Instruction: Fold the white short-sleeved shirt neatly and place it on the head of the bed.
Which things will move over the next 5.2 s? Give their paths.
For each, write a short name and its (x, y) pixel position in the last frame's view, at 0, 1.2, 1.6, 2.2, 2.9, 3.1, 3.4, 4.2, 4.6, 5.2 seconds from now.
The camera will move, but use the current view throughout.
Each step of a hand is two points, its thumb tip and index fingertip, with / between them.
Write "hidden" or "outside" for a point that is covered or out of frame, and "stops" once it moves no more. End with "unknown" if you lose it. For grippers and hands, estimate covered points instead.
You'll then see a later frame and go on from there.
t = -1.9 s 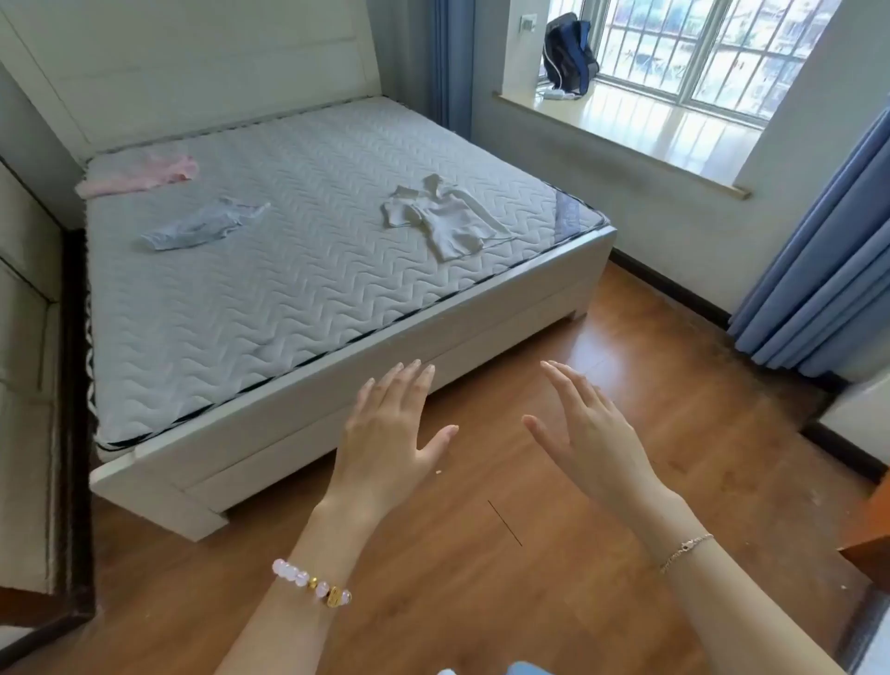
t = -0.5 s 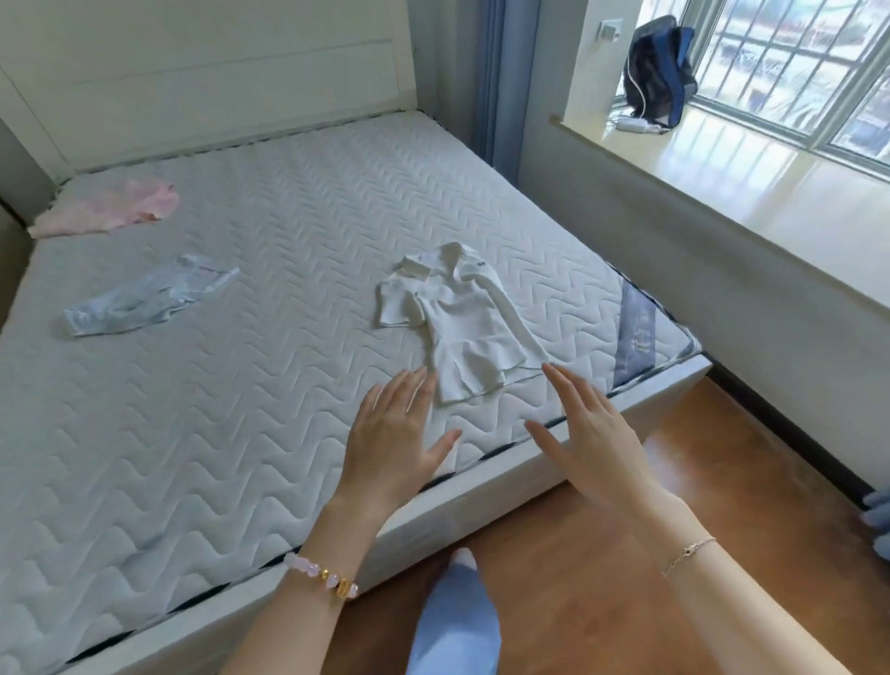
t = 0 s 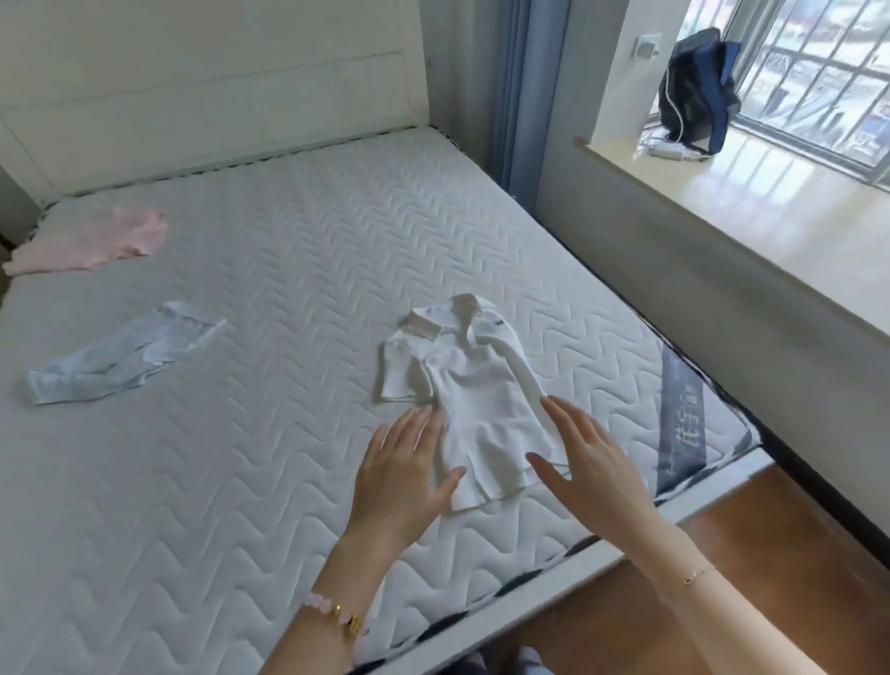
white short-sleeved polo shirt: (474, 392) (474, 392) (481, 391) (471, 402) (470, 416) (470, 417) (469, 416) (463, 414) (457, 420) (457, 426)
left hand: (460, 465)/(435, 423) (467, 454)/(446, 441) (455, 480)/(443, 466) (411, 504)/(406, 501) (409, 514)/(403, 499) (422, 522)/(410, 508) (431, 511)/(418, 513) (377, 504)/(376, 500) (366, 522)/(356, 523) (363, 544)/(353, 541)
right hand: (526, 453)/(540, 398) (550, 431)/(559, 413) (564, 444)/(571, 437) (557, 474)/(560, 478) (566, 496)/(571, 482) (558, 506)/(560, 494) (555, 503)/(560, 490) (550, 493)/(557, 497) (550, 511)/(554, 508) (554, 516)/(562, 506)

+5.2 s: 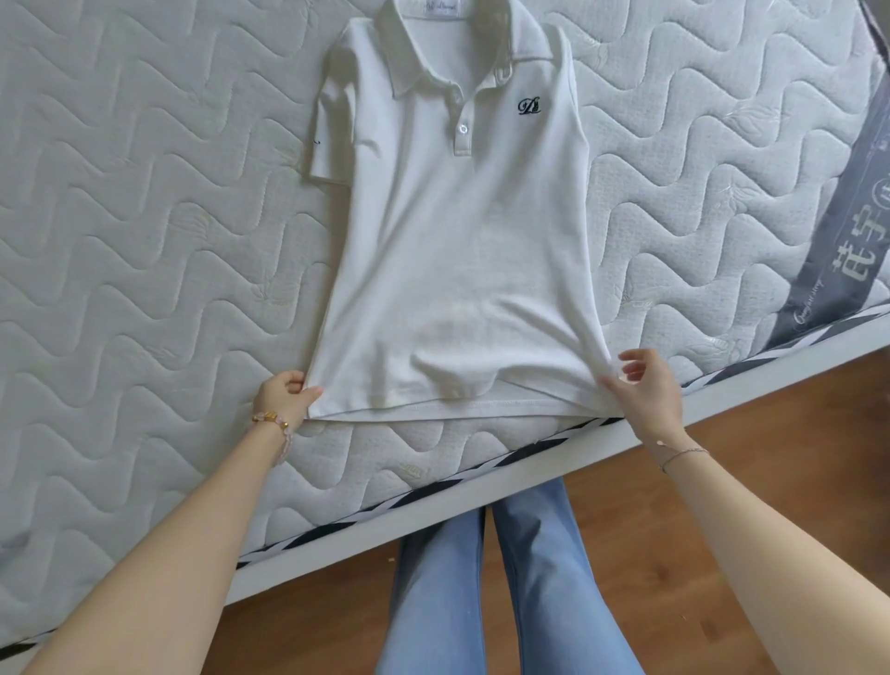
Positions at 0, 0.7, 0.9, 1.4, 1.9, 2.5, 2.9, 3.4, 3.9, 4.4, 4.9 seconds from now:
white short-sleeved polo shirt: (466, 223) (464, 221) (464, 221) (469, 211) (467, 200) (433, 182) (429, 170) (431, 173) stops
left hand: (319, 390)/(307, 382) (333, 281)/(313, 265) (347, 201)/(324, 186) (344, 68)/(321, 68) (318, 47)/(320, 53) (246, 44)/(242, 50) (258, 56)/(238, 49) (458, 67)/(453, 31) (462, 84)/(451, 43) (466, 86)/(454, 44) outside
right hand: (603, 376)/(618, 362) (558, 273)/(569, 252) (549, 180)/(569, 152) (530, 25)/(536, 35) (517, 10)/(520, 18) outside outside (559, 56)/(559, 82) (554, 59)/(554, 54) (590, 81)/(598, 77) (574, 78)/(578, 75)

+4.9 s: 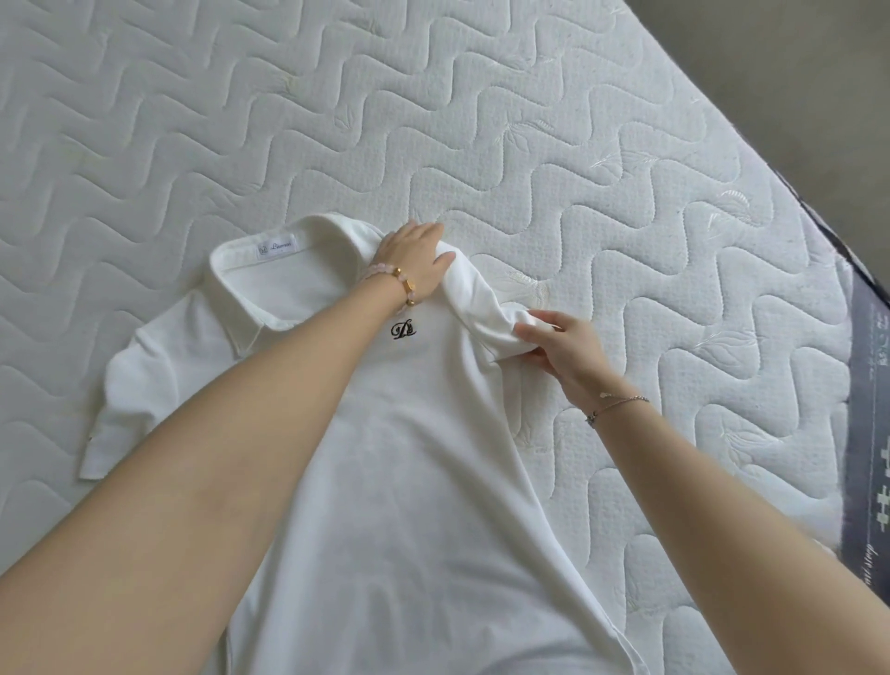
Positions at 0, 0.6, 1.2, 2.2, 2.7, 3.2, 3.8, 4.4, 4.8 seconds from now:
white short-sleeved polo shirt: (364, 466) (356, 478) (363, 473) (372, 464) (365, 459) (375, 457) (368, 478) (370, 519) (367, 528)
left hand: (448, 250)/(440, 228) (332, 342)/(334, 335) (352, 433)/(328, 376) (432, 368)/(418, 315) (434, 352)/(422, 301) (437, 361)/(424, 310) (397, 619)/(381, 554) outside outside
right hand: (514, 332)/(518, 318) (439, 417)/(442, 396) (430, 374)/(450, 366) (544, 292)/(548, 277) (520, 256)/(521, 254) (560, 268)/(572, 257) (574, 553)/(579, 521) outside/(575, 660) (584, 667)/(583, 661)

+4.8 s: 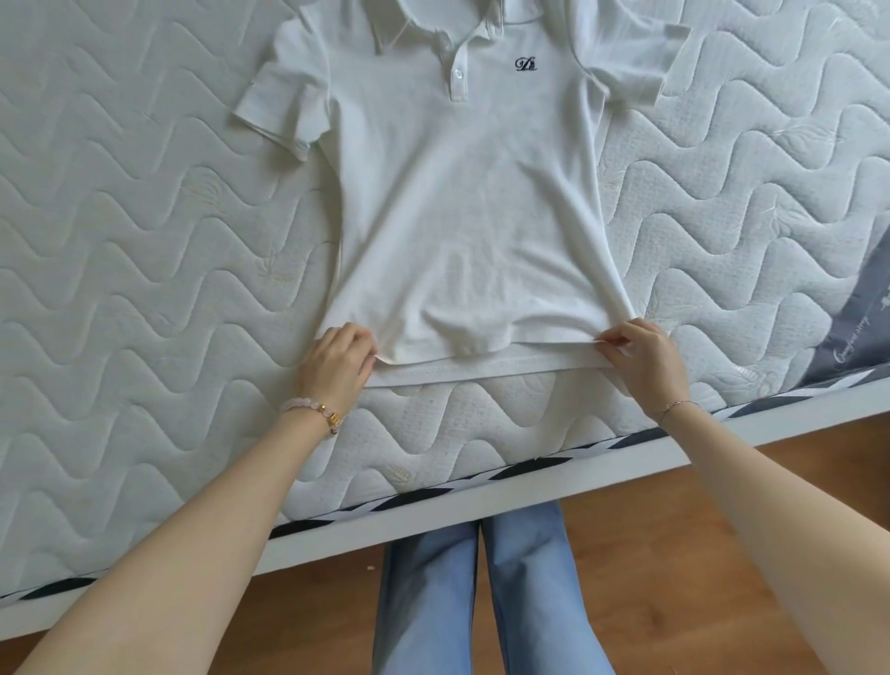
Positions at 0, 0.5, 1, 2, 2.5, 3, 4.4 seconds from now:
white short-sleeved polo shirt: (466, 181) (469, 202) (470, 200) (451, 261) (450, 260) (457, 236) (445, 235)
left hand: (366, 369)/(367, 359) (376, 408)/(376, 400) (341, 348)/(323, 335) (316, 401)/(307, 392) (286, 264)/(273, 257) (261, 146)/(250, 142) (272, 193)/(248, 189)
right hand: (599, 345)/(599, 344) (630, 375)/(626, 373) (617, 338)/(626, 331) (620, 369)/(636, 348) (444, 206)/(444, 178) (373, 171)/(364, 139) (379, 181)/(376, 153)

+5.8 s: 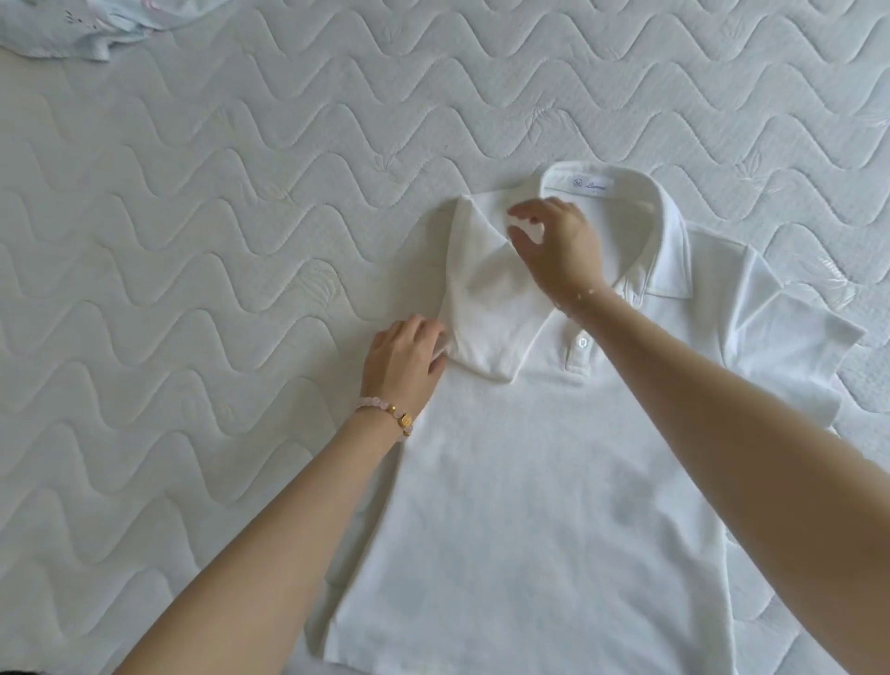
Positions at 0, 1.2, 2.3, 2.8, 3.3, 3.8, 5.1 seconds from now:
white short-sleeved polo shirt: (563, 438) (567, 433) (547, 440) (547, 440) (542, 418) (549, 435) (547, 435)
left hand: (433, 366)/(437, 346) (443, 330)/(436, 338) (580, 508)/(571, 457) (702, 419)/(690, 377) (771, 307)/(786, 279) (761, 280)/(765, 280) (608, 411)/(618, 352)
right hand: (512, 231)/(511, 216) (499, 268)/(507, 273) (648, 522)/(661, 476) (754, 489)/(775, 456) (769, 403)/(766, 403) (770, 399)/(780, 397) (738, 401)/(723, 375)

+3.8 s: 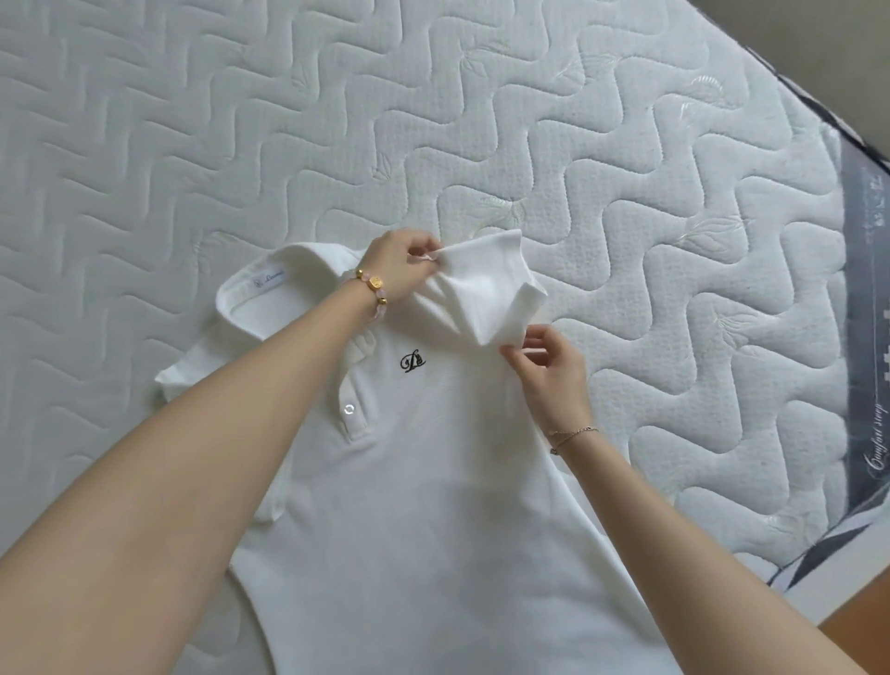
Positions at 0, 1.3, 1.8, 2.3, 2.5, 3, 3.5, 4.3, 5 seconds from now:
white short-sleeved polo shirt: (396, 494) (400, 493) (395, 501) (395, 505) (395, 507) (395, 512) (388, 517) (387, 496) (392, 500)
left hand: (434, 261)/(441, 255) (415, 444)/(390, 389) (381, 442)/(364, 406) (401, 351)/(367, 337) (391, 356)/(373, 352) (366, 423)/(343, 406) (372, 331)/(359, 321) (414, 269)/(419, 245) (399, 333)/(394, 298)
right hand: (504, 348)/(507, 342) (472, 376)/(445, 365) (498, 414)/(485, 401) (473, 391)/(474, 401) (474, 396)/(475, 400) (472, 415)/(473, 399) (473, 389)/(474, 385) (484, 375)/(488, 360) (477, 405)/(501, 364)

